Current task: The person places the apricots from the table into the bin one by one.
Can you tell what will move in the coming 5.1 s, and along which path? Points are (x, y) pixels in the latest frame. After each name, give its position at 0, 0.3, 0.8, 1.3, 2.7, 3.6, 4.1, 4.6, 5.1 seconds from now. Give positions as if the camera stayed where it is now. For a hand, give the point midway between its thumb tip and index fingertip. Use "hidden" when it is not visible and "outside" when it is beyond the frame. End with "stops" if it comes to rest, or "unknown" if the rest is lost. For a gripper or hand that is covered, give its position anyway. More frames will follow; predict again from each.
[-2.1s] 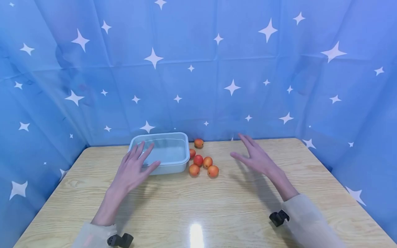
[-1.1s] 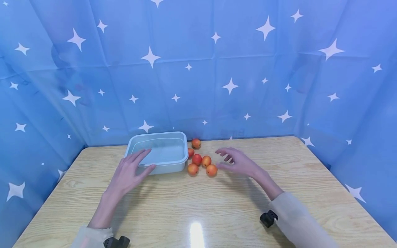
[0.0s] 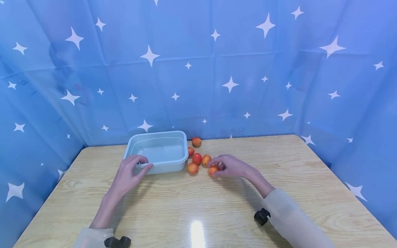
orange-red apricot: (213, 172) (212, 170) (209, 165) (208, 155) (187, 144) (176, 150) (172, 155) (168, 160) (168, 160)
right hand: (215, 172) (214, 171) (211, 165) (209, 156) (189, 144) (180, 147) (183, 146) (189, 145) (196, 145)

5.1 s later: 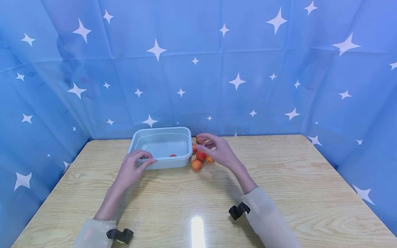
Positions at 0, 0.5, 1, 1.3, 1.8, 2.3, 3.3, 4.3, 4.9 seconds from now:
orange apricot: (210, 159) (210, 159) (210, 159) (210, 159) (210, 159) (211, 158) (208, 149) (194, 141) (185, 141)
right hand: (201, 143) (208, 142) (212, 146) (213, 149) (213, 152) (212, 158) (211, 148) (197, 142) (187, 142)

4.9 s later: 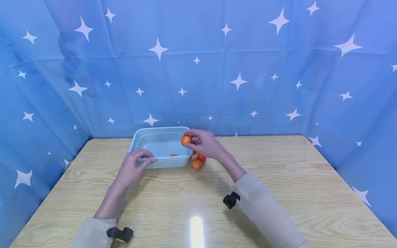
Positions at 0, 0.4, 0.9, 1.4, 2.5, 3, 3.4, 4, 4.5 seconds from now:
orange apricot: (186, 141) (181, 143) (147, 149) stops
right hand: (188, 141) (183, 144) (182, 143) (187, 142) (199, 144) (201, 151) (200, 156) (199, 164) (199, 168)

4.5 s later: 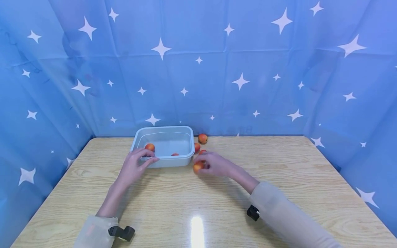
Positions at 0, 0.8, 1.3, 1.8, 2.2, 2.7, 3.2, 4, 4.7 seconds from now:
orange apricot: (198, 168) (201, 162) (202, 156) (200, 147) (197, 143) (191, 142) (185, 143) (168, 146) (168, 146)
right hand: (200, 168) (203, 164) (204, 158) (203, 148) (199, 144) (193, 144) (186, 144) (183, 143) (192, 141)

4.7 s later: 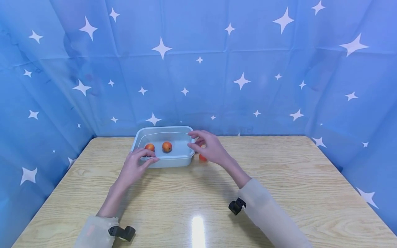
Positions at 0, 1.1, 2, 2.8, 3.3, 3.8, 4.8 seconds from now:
red apricot: (203, 157) (203, 157) (203, 157) (204, 156) (203, 152) (200, 146) (192, 139)
right hand: (193, 140) (204, 147) (204, 157) (206, 156) (205, 152) (202, 147) (195, 138)

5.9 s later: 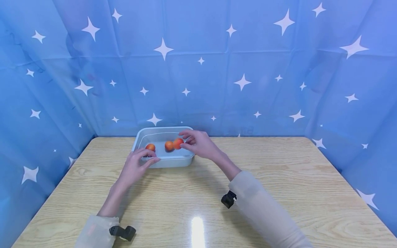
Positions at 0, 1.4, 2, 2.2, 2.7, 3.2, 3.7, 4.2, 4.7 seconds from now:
red apricot: (178, 143) (169, 157) stops
red-orange apricot: (198, 148) (198, 148) (198, 148) (198, 148) (198, 147) (199, 149) (200, 147) (205, 141) (206, 137)
right hand: (184, 141) (197, 132) (201, 136) (201, 139) (199, 144) (200, 150) (203, 148) (209, 142) (209, 137)

